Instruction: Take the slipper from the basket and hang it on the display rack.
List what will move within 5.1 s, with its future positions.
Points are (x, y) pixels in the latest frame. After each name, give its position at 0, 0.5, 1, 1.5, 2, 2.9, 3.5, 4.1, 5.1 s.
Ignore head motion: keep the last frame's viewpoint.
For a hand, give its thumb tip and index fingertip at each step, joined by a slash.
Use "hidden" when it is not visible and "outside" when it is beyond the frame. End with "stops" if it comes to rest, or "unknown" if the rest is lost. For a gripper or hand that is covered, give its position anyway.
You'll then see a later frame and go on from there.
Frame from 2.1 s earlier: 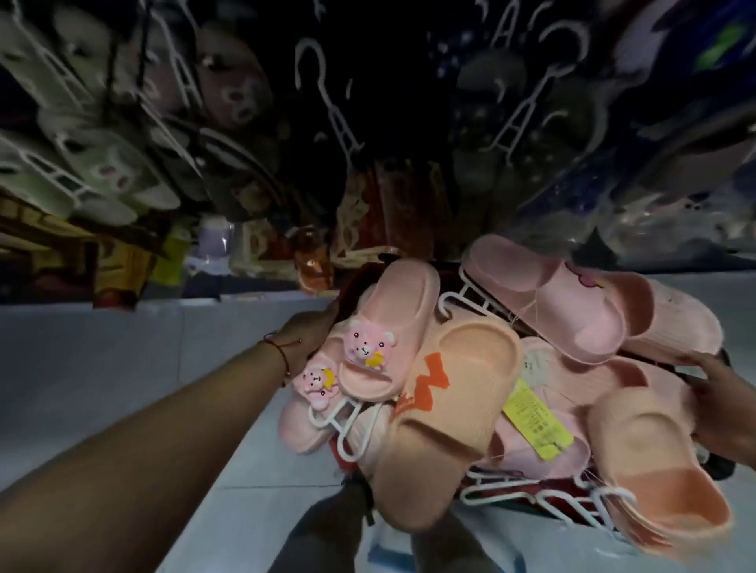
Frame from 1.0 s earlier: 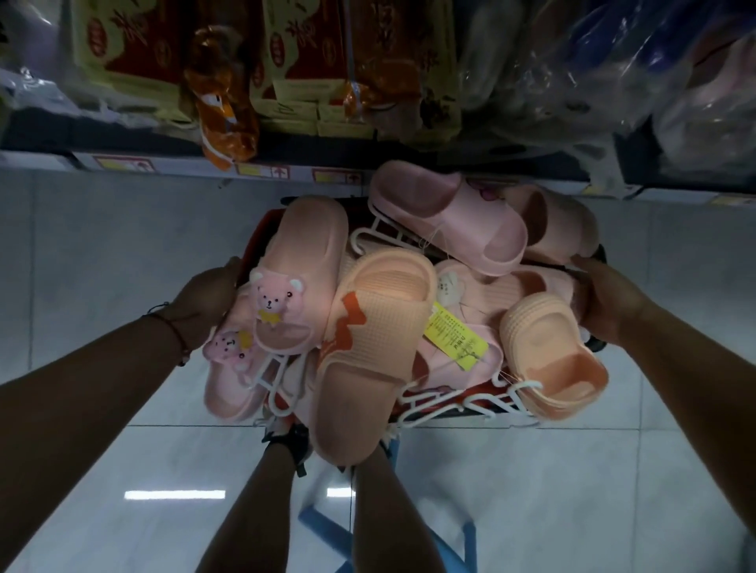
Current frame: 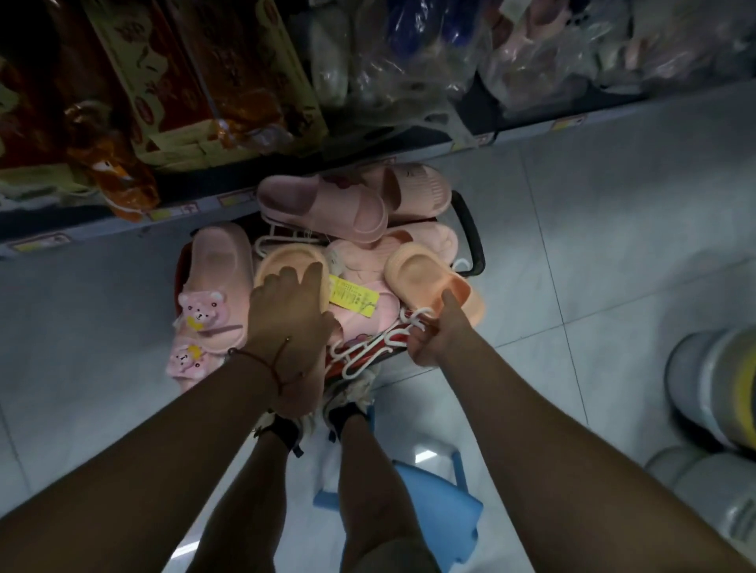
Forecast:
peach slipper with orange zigzag (left foot): (293, 325) (294, 327) (259, 353) hidden hidden hidden hidden hidden hidden
peach slipper with orange zigzag (right foot): (432, 286) (436, 285) (532, 251) hidden hidden hidden hidden hidden hidden
white plastic slipper hanger: (408, 328) (411, 328) (525, 343) hidden hidden hidden hidden hidden hidden
left hand: (325, 318)/(311, 274) (334, 322)/(332, 284) (352, 343)/(371, 256) unknown
right hand: (441, 284)/(420, 311) (424, 312)/(427, 325) (543, 291)/(535, 320) unknown

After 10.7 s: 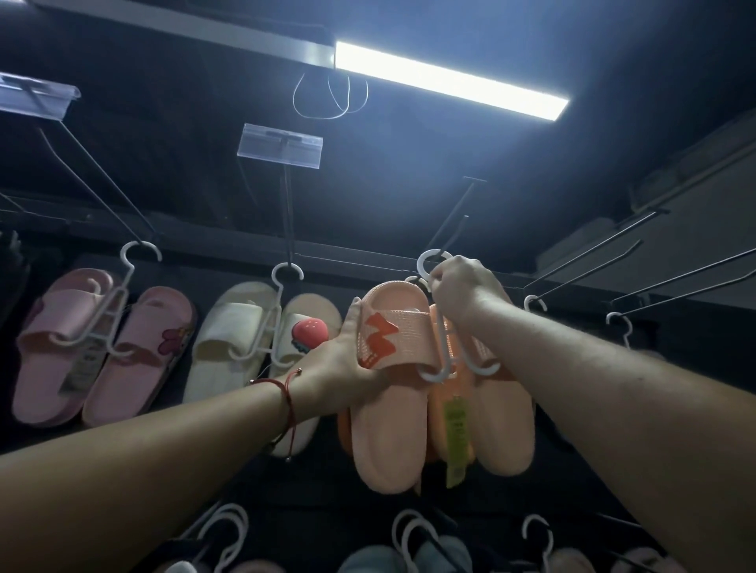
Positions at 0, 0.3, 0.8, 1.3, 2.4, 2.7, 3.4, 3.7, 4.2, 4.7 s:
peach slipper with orange zigzag (left foot): (390, 384) (396, 382) (428, 390) stops
peach slipper with orange zigzag (right foot): (496, 384) (492, 385) (516, 389) stops
left hand: (406, 375)/(358, 303) (399, 373)/(353, 295) (408, 466)/(380, 377) unknown
right hand: (446, 284)/(438, 293) (442, 294)/(442, 304) (491, 450)/(477, 401) unknown

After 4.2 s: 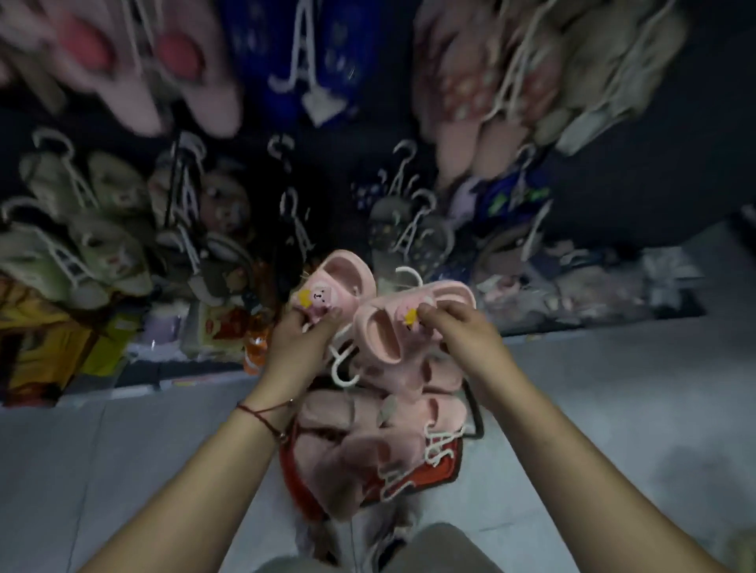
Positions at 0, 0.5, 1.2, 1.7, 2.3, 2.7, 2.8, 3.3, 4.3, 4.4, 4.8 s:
pink bear slipper (left foot): (413, 319) (557, 216) outside outside outside outside outside outside outside outside outside
pink bear slipper (right foot): (328, 298) outside hidden hidden hidden hidden hidden hidden hidden hidden hidden
white plastic slipper hanger: (360, 345) (675, 37) hidden hidden outside outside outside outside outside outside outside
left hand: (341, 303)/(337, 307) (527, 76)/(528, 50) unknown
right hand: (420, 307)/(416, 329) (613, 219)/(608, 239) unknown

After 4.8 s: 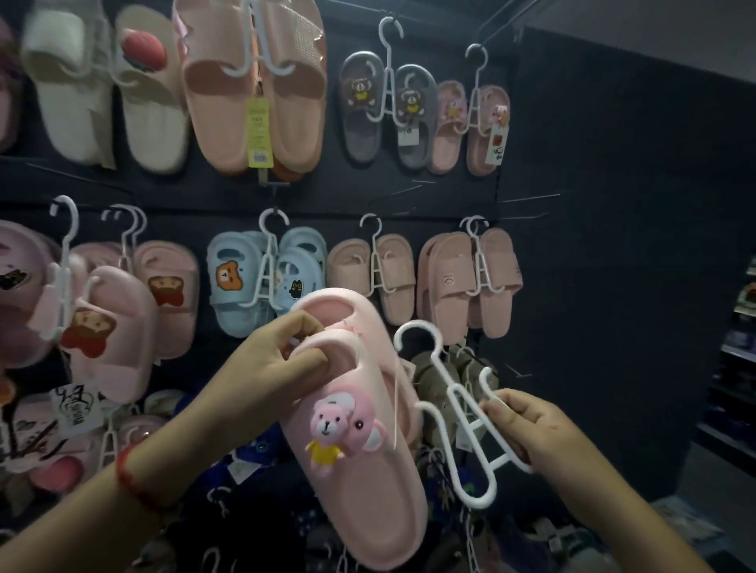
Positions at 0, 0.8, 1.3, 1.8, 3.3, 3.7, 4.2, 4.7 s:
pink bear slipper (left foot): (352, 449) (355, 497) (403, 499) (299, 447) (338, 433) (330, 448) (321, 470) (314, 485)
pink bear slipper (right foot): (366, 348) (388, 361) (452, 386) (433, 461) (454, 410) (444, 416) (404, 408) (396, 392)
white plastic slipper hanger: (455, 411) (483, 344) (559, 338) (507, 402) (398, 380) (382, 387) (362, 399) (375, 433)
left hand: (333, 353)/(325, 353) (357, 405)/(365, 391) (355, 440)/(352, 424) (296, 362)/(299, 354) (347, 421)/(331, 354) (385, 475)/(366, 372) (365, 486)/(340, 410) (356, 514)/(348, 432)
right hand: (484, 393)/(470, 419) (514, 395)/(442, 358) (515, 347)/(513, 330) (459, 428)/(437, 418) (419, 367)/(401, 391) (408, 376)/(389, 397) (421, 394)/(448, 354) (416, 375)/(444, 353)

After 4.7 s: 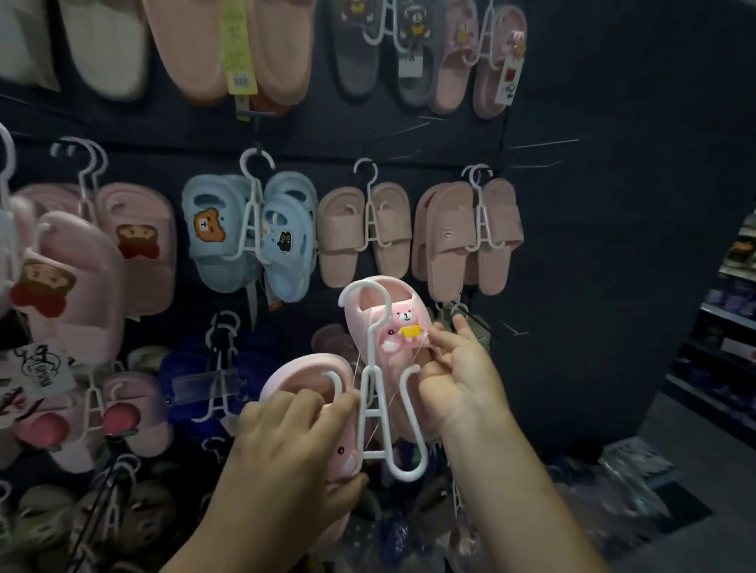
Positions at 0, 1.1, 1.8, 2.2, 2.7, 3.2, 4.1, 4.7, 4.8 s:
pink bear slipper (left foot): (313, 449) (257, 335) (308, 242) (349, 257) (461, 289) (511, 227) (588, 59) (597, 4) outside
pink bear slipper (right foot): (396, 352) (368, 321) (429, 262) (489, 277) (568, 304) (614, 224) (710, 65) (665, 13) (645, 12)
white plastic slipper hanger: (376, 396) (311, 284) (390, 193) (441, 191) (527, 237) (573, 174) (661, 6) outside outside
left hand: (357, 477)/(347, 395) (312, 372)/(284, 291) (366, 313)/(305, 134) (381, 265)/(340, 173) (508, 281)/(440, 225) (559, 264)/(482, 172) (694, 18)/outside outside outside
right hand: (419, 335)/(447, 312) (428, 344)/(445, 309) (396, 97)/(396, 140) (447, 87)/(451, 136) (507, 159)/(534, 184) (571, 111)/(581, 122) outside outside outside

